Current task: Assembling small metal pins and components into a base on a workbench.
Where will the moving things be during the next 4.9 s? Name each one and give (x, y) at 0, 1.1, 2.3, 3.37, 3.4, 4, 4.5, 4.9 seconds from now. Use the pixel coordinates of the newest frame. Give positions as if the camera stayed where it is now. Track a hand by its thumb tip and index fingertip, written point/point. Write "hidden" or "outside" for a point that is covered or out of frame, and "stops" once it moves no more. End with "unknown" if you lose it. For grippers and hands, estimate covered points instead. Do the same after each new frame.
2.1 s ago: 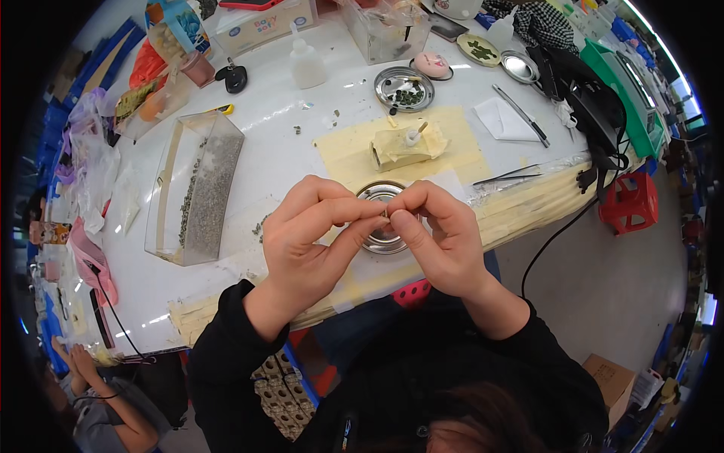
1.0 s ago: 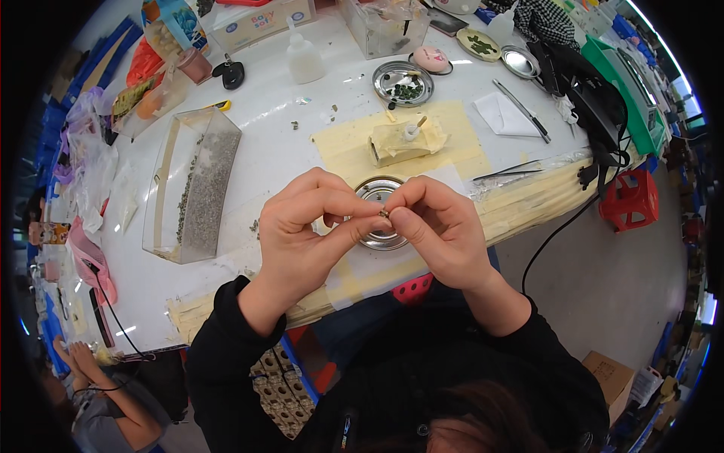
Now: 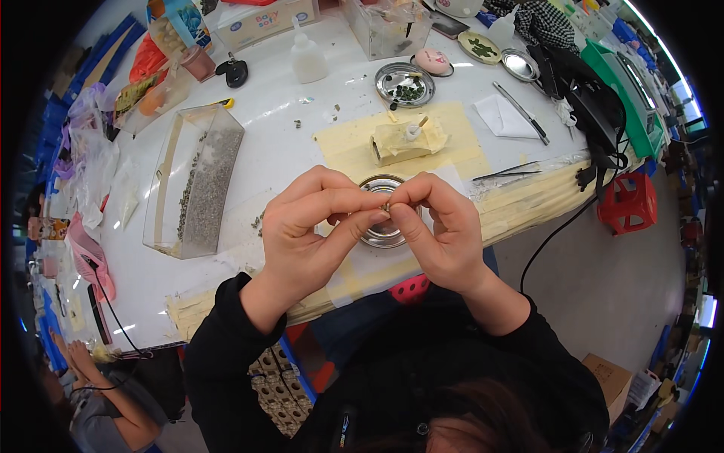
small metal component: hidden hidden hidden (392, 165) (390, 166) (379, 176) (381, 175) (380, 170)
left hand: (378, 217)/(381, 198) (372, 209)/(376, 198) (289, 203)/(283, 195) (374, 177)/(379, 159) (374, 177)/(377, 158) (365, 190)/(365, 169) (366, 189)/(372, 170) (370, 181)/(376, 171)
right hand: (392, 210)/(391, 203) (407, 203)/(412, 186) (456, 160)/(452, 156) (406, 169)/(391, 167) (405, 167)/(389, 167) (389, 176)/(384, 175) (394, 176)/(387, 179) (394, 174)/(394, 164)

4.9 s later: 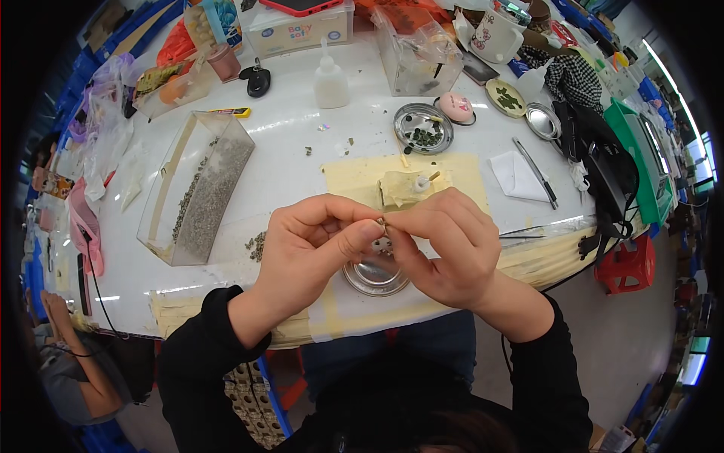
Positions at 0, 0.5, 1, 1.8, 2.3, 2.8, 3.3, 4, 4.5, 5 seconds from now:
small metal component: (381, 221) (377, 219) (379, 225) (379, 226) (381, 225) (382, 228) (382, 228) (373, 239) hidden hidden
left hand: (369, 230)/(377, 220) (368, 230)/(376, 208) (359, 234)/(366, 219) (360, 236)/(369, 220) (363, 232)/(373, 218) (363, 235)/(371, 222) (360, 235)/(367, 223) (357, 244)/(362, 236) (289, 257)/(284, 247) (285, 247)/(282, 239)
right hand: (395, 226)/(397, 218) (391, 228)/(396, 217) (387, 232)/(387, 223) (387, 231)/(394, 227) (397, 221)/(392, 221) (391, 224)/(381, 226) (391, 226)/(381, 230) (419, 210)/(416, 199) (414, 216)/(408, 204) (411, 218)/(405, 207)

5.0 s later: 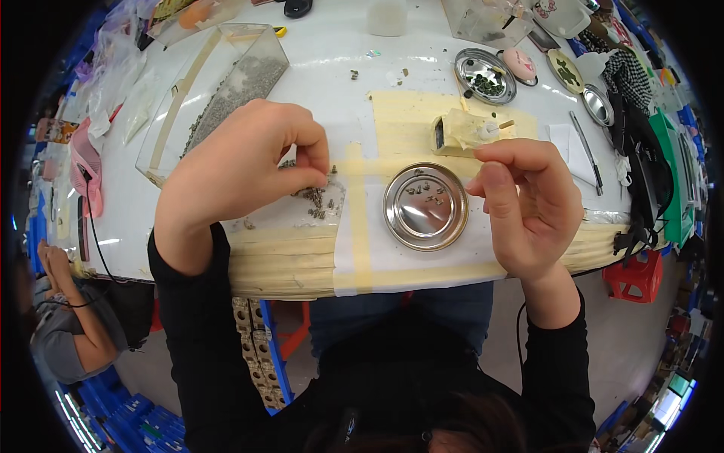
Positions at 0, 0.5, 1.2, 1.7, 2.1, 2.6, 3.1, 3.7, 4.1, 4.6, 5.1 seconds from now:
small metal component: hidden hidden (435, 172) (426, 185) (434, 183) (429, 172) (432, 177) (432, 185) (431, 182) (431, 184) (419, 161)
left hand: (314, 181)/(312, 171) (300, 187)/(303, 179) (404, 163)/(421, 160) (413, 171)/(425, 169) (421, 190)/(424, 179) (413, 186)/(422, 164) (412, 191)/(424, 166) (408, 189)/(419, 173) (406, 188)/(414, 174) (406, 185)/(415, 173) (397, 169)/(403, 158)
right hand: (482, 165)/(478, 150) (476, 165)/(473, 153) (444, 181)/(451, 167) (434, 189)/(440, 176) (441, 180)/(454, 169) (438, 181)/(451, 166) (437, 179)/(448, 168) (436, 185)/(446, 174) (436, 192)/(437, 181) (440, 192)/(438, 181) (441, 184)/(434, 154)

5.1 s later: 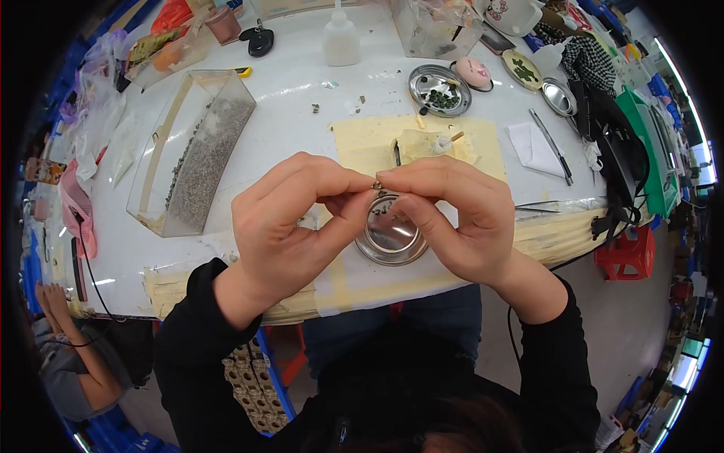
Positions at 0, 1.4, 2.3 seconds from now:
small metal component: (377, 185) (389, 198) (389, 198)
left hand: (359, 194)/(361, 184) (370, 208)/(373, 194) (370, 204)/(379, 190)
right hand: (401, 202)/(389, 176) (404, 195)/(392, 199) (398, 197)/(392, 198)

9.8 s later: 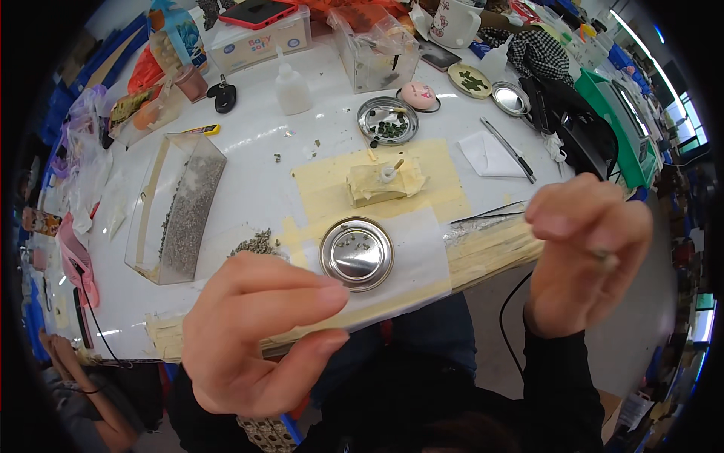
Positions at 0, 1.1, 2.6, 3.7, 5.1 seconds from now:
left hand: (337, 341)/(329, 298) (343, 235)/(348, 216) stops

